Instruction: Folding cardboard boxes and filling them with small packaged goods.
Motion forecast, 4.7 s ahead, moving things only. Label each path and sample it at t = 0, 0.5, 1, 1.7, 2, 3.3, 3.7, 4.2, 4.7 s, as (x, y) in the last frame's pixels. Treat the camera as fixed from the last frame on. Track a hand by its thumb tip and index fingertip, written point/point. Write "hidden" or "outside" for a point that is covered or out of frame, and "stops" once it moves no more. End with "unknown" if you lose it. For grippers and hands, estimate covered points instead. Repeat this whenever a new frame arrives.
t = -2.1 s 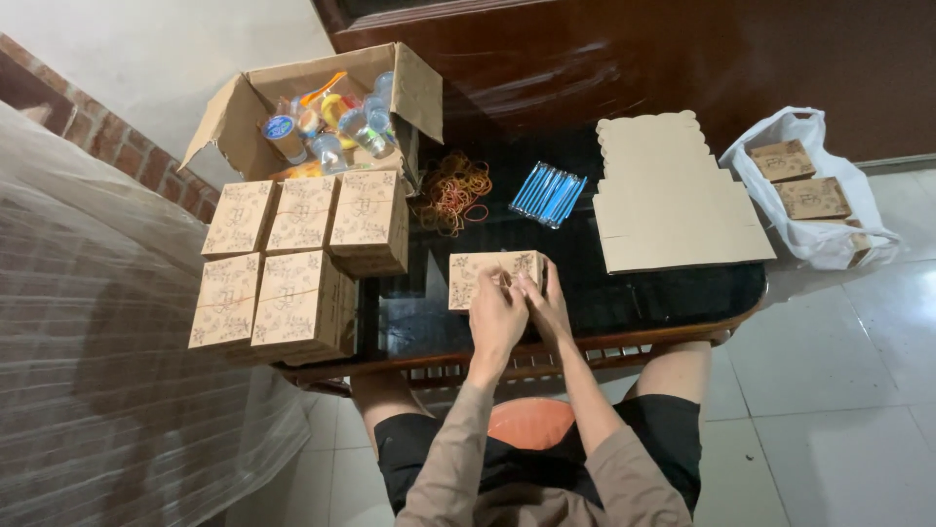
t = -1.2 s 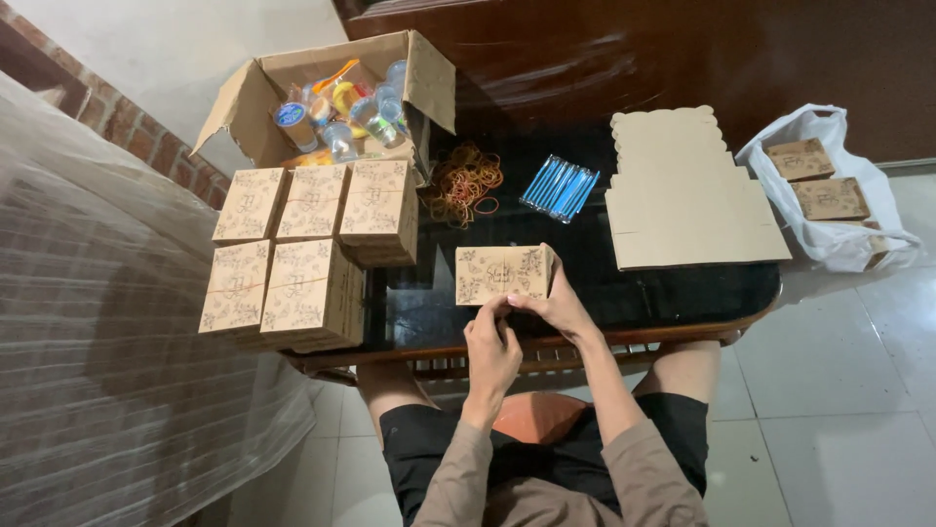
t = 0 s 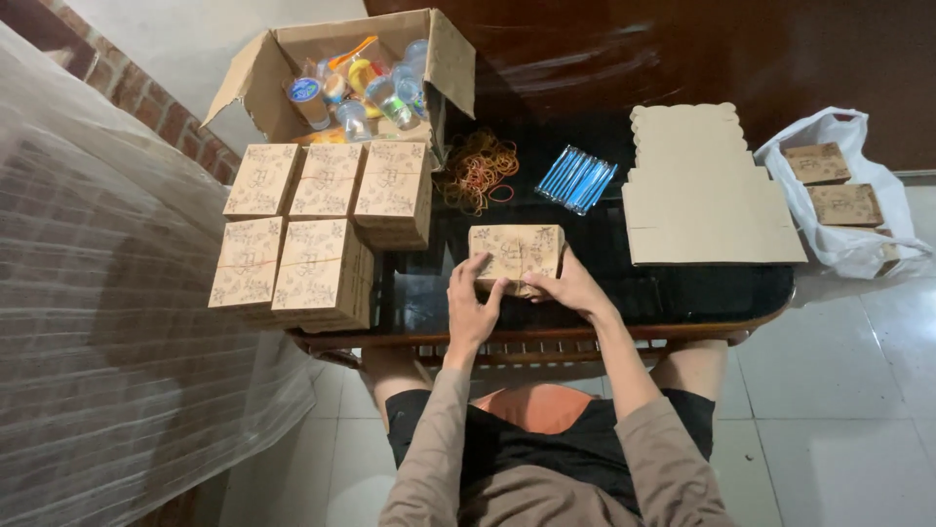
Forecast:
closed floral-print kraft box: (516, 256) (515, 257) (522, 261) (509, 283) (473, 291) (395, 283) stops
left hand: (506, 280)/(487, 254) (499, 292)/(490, 266) (487, 278)/(470, 261) (501, 315)/(461, 281) (485, 336)/(429, 311) (427, 319)/(373, 306) (492, 305)/(488, 291) (488, 260)/(480, 254) (487, 259)/(482, 252)
right hand: (524, 277)/(549, 234) (528, 291)/(566, 215) (561, 263)/(571, 238) (531, 291)/(557, 272) (499, 283)/(515, 258) (564, 265)/(559, 233) (648, 281)/(668, 235) (671, 251)/(666, 240) (663, 251)/(666, 235)

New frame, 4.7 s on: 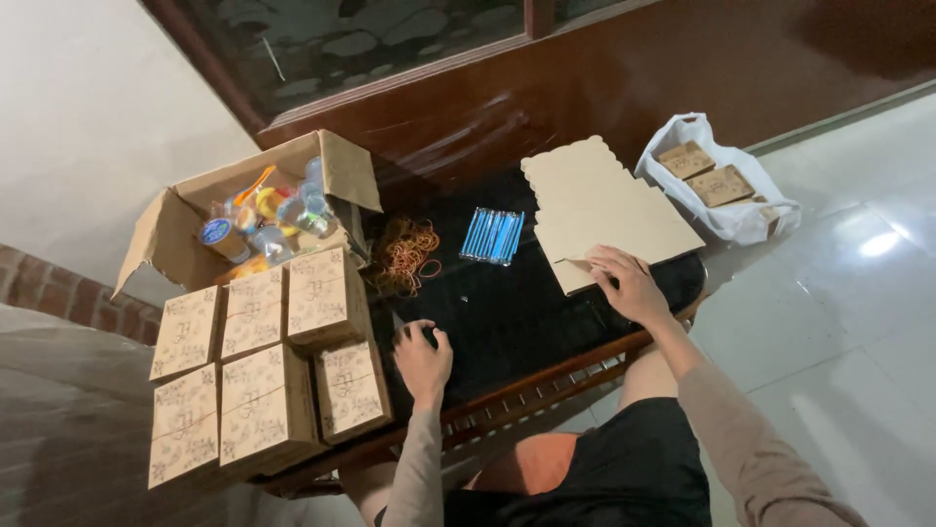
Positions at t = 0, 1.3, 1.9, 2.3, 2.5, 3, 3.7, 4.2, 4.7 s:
flat scalloped cardboard box blank: (605, 215) (617, 195) (562, 223) (482, 285) (471, 293) (472, 296) (472, 292) (479, 294) (481, 307)
left hand: (436, 333)/(430, 328) (432, 332)/(428, 329) (435, 331)/(428, 328) (418, 333)/(417, 315) (427, 344)/(401, 320) (458, 376)/(469, 357) (481, 377)/(463, 347) (496, 389)/(443, 346) (467, 399)/(457, 370)
right hand: (589, 275)/(586, 260) (643, 235)/(636, 249) (583, 279)/(580, 318) (499, 355)/(489, 331) (471, 382)/(471, 343) (481, 365)/(473, 339) (530, 340)/(535, 304) (525, 374)/(533, 319) (546, 367)/(544, 339)

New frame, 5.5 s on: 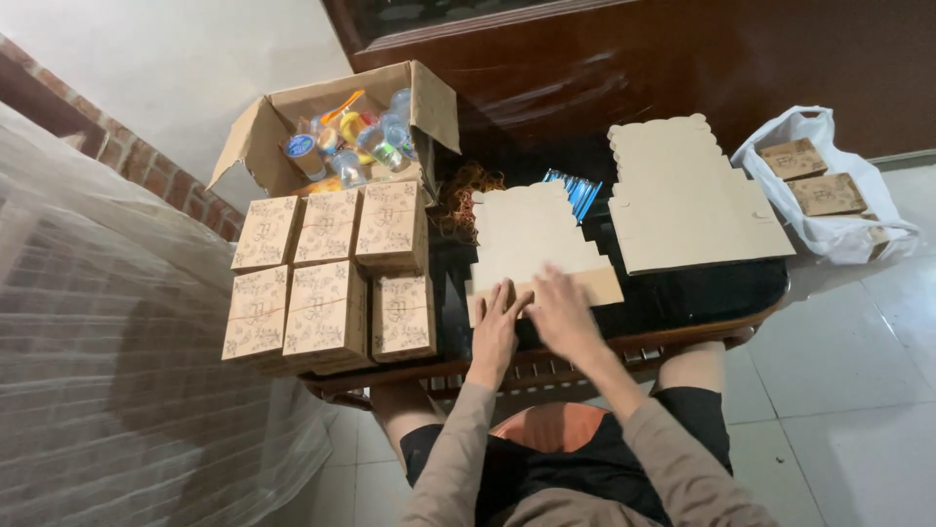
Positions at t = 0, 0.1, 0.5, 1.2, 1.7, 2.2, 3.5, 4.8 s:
flat scalloped cardboard box blank: (535, 255) (534, 256) (530, 258) (530, 258) (542, 282) (548, 295) (542, 278) (539, 278)
left hand: (509, 324)/(528, 296) (507, 326)/(525, 297) (513, 324)/(523, 297) (557, 332)/(533, 300) (531, 371)/(495, 332) (511, 366)/(497, 347) (494, 309)/(491, 292) (493, 312)/(475, 287)
right hand: (529, 306)/(532, 276) (517, 328)/(521, 291) (584, 303)/(595, 274) (586, 305)/(586, 276) (577, 345)/(597, 301) (612, 355)/(606, 316) (529, 310)/(533, 281) (581, 288)/(587, 257)

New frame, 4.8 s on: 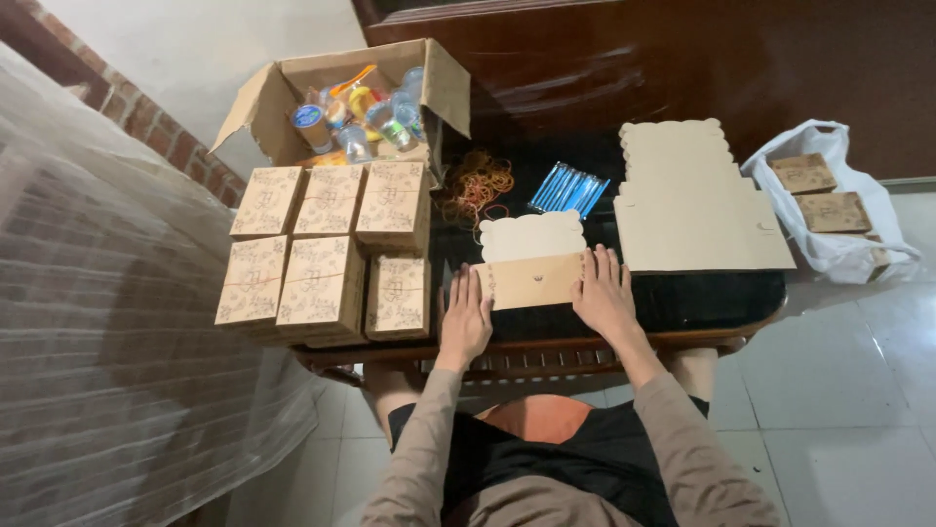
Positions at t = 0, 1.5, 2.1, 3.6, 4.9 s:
flat scalloped cardboard box blank: (537, 268) (545, 270) (548, 276) (551, 289) (541, 291)
left hand: (488, 298)/(472, 271) (462, 289)/(479, 272) (498, 298)/(490, 278) (520, 285)/(524, 272) (524, 233)/(497, 212)
right hand: (578, 281)/(587, 251) (539, 325)/(551, 287) (541, 351)/(555, 338) (537, 232)/(559, 208) (549, 235)/(569, 207)

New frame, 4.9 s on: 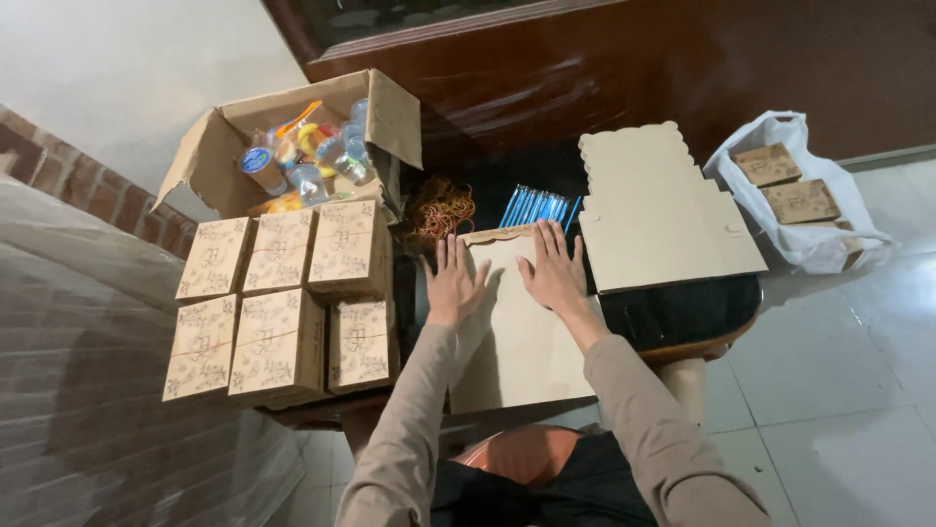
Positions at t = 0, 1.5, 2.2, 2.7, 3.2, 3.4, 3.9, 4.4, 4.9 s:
flat scalloped cardboard box blank: (515, 318) (539, 312) (534, 312) (537, 313) (534, 313) (532, 322) (533, 330) stops
left hand: (490, 261)/(461, 239) (507, 319)/(463, 272) (505, 318)/(474, 278) (512, 316)/(481, 286) (508, 313)/(482, 298) (509, 313)/(478, 298) (488, 316)/(484, 289) (500, 312)/(502, 283) (506, 313)/(500, 281)
right hand: (516, 259)/(534, 227) (523, 227)/(530, 225) (519, 217)/(518, 215) (509, 228)/(513, 223) (504, 233)/(508, 230) (512, 267)/(512, 261) (503, 324)/(507, 293) (508, 310)/(509, 278) (556, 296)/(566, 264)

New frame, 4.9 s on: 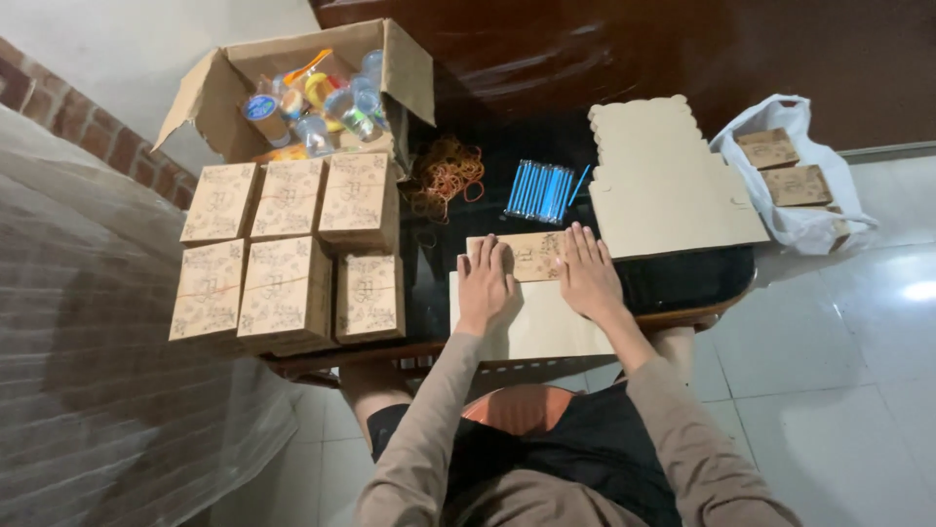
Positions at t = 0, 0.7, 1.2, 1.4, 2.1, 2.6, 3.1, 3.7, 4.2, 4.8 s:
flat scalloped cardboard box blank: (529, 296) (533, 296) (536, 294) (538, 293) (526, 276) (525, 267) (525, 265) (521, 253) stops
left hand: (508, 276)/(504, 245) (506, 279)/(491, 251) (501, 282)/(488, 248) (491, 289)/(467, 248) (487, 290)/(483, 254) (491, 287)/(486, 254) (493, 287)/(486, 254) (547, 285)/(538, 253) (545, 279)/(533, 245) (558, 285)/(535, 247)
right hand: (558, 262)/(568, 231) (564, 264)/(570, 233) (527, 323)/(534, 292) (526, 328)/(530, 295) (518, 257)/(521, 230) (509, 209)/(519, 182) (549, 298)/(561, 265) (555, 305)/(563, 273) (565, 316)/(614, 293) (554, 313)/(573, 292)

